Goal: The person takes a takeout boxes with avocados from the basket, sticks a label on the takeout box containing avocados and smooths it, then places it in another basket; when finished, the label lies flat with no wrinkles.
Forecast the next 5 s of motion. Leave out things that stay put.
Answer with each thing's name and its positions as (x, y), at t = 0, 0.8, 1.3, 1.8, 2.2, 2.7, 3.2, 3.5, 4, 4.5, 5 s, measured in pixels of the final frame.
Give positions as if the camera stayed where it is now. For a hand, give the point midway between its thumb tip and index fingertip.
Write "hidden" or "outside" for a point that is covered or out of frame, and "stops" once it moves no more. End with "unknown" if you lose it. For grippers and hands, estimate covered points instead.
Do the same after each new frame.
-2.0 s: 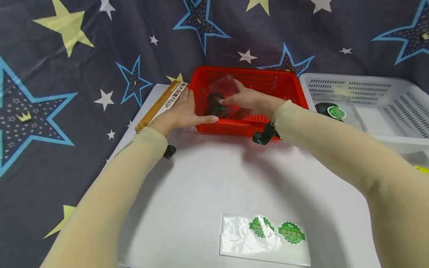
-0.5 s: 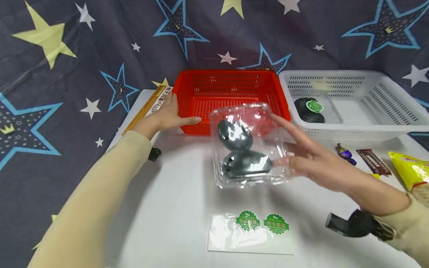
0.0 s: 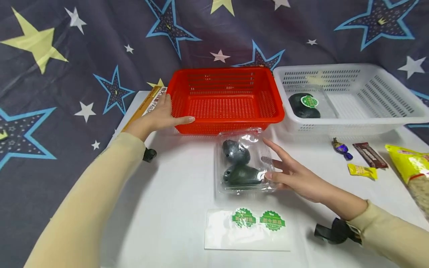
left hand: (186, 104) (230, 137) unknown
right hand: (273, 158) (275, 160) (271, 154) (261, 147) (263, 157) (268, 160) (270, 162) (273, 162) (246, 215) (244, 219) (247, 224)

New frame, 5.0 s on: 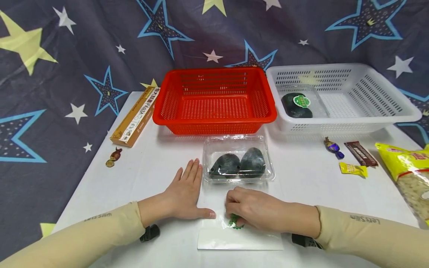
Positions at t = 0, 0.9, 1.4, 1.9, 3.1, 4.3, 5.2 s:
round green label sticker: (235, 221) (233, 205) (238, 151) (237, 151) (230, 150) stops
right hand: (239, 224) (242, 198) (240, 148) (236, 151) (244, 167) (234, 169) (231, 165)

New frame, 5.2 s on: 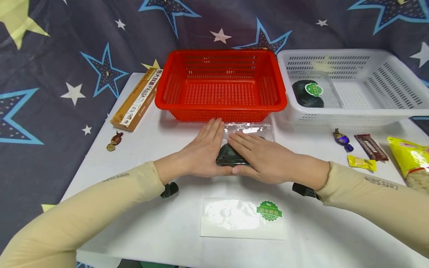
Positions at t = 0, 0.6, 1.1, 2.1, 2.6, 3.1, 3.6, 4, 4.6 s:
right hand: (237, 156) (239, 157) (255, 166) (234, 157) (252, 157) (246, 160) (234, 157) (245, 163) (248, 168)

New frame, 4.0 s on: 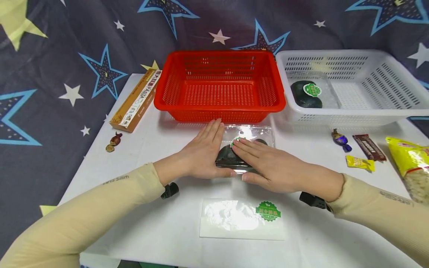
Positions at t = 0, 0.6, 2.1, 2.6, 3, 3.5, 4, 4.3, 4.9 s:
right hand: (244, 164) (247, 169) (252, 167) unknown

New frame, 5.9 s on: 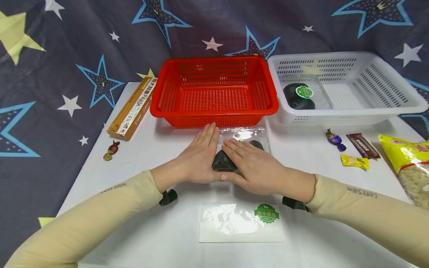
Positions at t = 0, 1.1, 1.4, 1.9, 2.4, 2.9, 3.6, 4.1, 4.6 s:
right hand: (228, 162) (234, 170) (227, 160) (241, 163) (227, 161) (245, 155) (229, 170) (223, 159) (240, 165)

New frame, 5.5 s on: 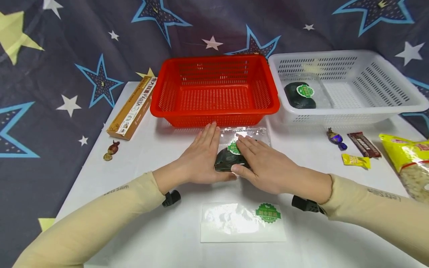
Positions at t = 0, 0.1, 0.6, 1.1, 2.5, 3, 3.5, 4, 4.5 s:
round green label sticker: (235, 147) (235, 147) (235, 147) (235, 147) (235, 147) (235, 147) (240, 151) (241, 150) (245, 153)
right hand: (240, 157) (244, 162) (229, 163) (238, 162) (245, 169) (255, 166) (267, 148) (270, 144) (270, 139)

